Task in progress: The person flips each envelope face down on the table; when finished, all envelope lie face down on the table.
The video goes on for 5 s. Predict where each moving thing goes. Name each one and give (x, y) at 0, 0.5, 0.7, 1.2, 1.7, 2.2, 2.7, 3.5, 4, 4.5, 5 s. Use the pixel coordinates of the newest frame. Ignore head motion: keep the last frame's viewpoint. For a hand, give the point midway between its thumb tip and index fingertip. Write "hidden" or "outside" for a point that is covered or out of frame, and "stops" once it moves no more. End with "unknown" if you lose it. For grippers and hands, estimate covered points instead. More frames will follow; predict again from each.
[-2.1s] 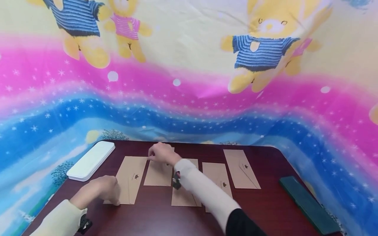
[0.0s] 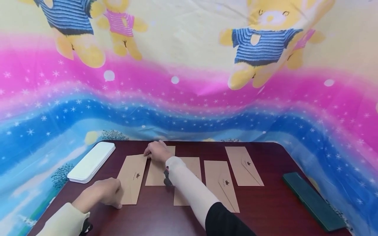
left hand: (120, 202) (121, 200) (123, 199) (128, 197) (128, 182) (130, 180) (130, 178) (127, 178) (125, 178) stops
right hand: (146, 157) (145, 152) (144, 150) (136, 145) (135, 145) (134, 145) (136, 144) (134, 143) (136, 150) (138, 157) (138, 157)

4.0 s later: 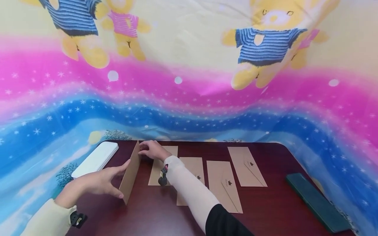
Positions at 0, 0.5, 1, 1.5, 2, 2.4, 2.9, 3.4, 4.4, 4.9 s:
left hand: (129, 178) (129, 177) (127, 178) (125, 176) (121, 177) (120, 182) (113, 195) (115, 192) (119, 186) unknown
right hand: (139, 150) (141, 157) (141, 157) (143, 154) (146, 150) (148, 148) (149, 148) (150, 155) (149, 161) (149, 162)

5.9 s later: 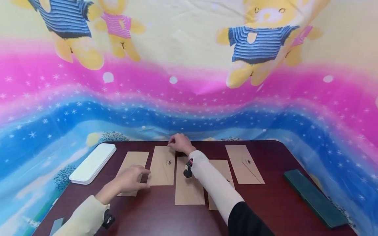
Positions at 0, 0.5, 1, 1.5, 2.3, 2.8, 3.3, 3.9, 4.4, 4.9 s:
left hand: (151, 181) (155, 181) (151, 185) (152, 185) (152, 185) (150, 185) (155, 180) (159, 179) (162, 178) (163, 178)
right hand: (169, 146) (175, 148) (174, 151) (176, 150) (178, 147) (175, 147) (174, 144) (170, 141) (166, 138) (165, 139)

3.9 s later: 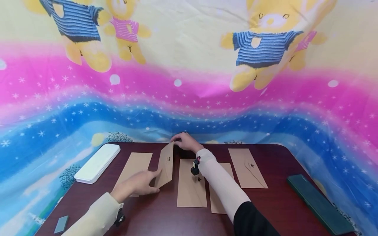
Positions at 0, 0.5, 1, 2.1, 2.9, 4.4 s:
left hand: (162, 180) (165, 179) (166, 179) (168, 172) (167, 172) (164, 171)

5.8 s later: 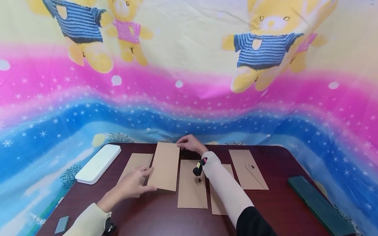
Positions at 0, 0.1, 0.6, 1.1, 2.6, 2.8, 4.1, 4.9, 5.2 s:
brown paper envelope: (165, 166) (164, 168) (160, 175) stops
brown paper envelope: (192, 184) (192, 184) (192, 184) (192, 184) (192, 184) (192, 184) (194, 181) (192, 177) (192, 176)
left hand: (156, 179) (156, 181) (153, 189) (152, 191) (189, 199) (189, 199) (189, 198) (191, 193) (192, 193)
right hand: (178, 146) (178, 149) (174, 156) (174, 158) (202, 166) (202, 166) (202, 159) (197, 150) (193, 149)

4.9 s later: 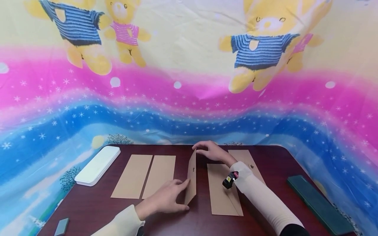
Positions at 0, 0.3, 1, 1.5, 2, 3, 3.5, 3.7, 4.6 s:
left hand: (191, 193) (191, 193) (194, 185) (198, 188) (197, 188) (195, 188) (191, 183) (190, 182) (184, 185)
right hand: (196, 150) (193, 149) (190, 150) (190, 149) (189, 154) (191, 160) (197, 154) (200, 152) (202, 151)

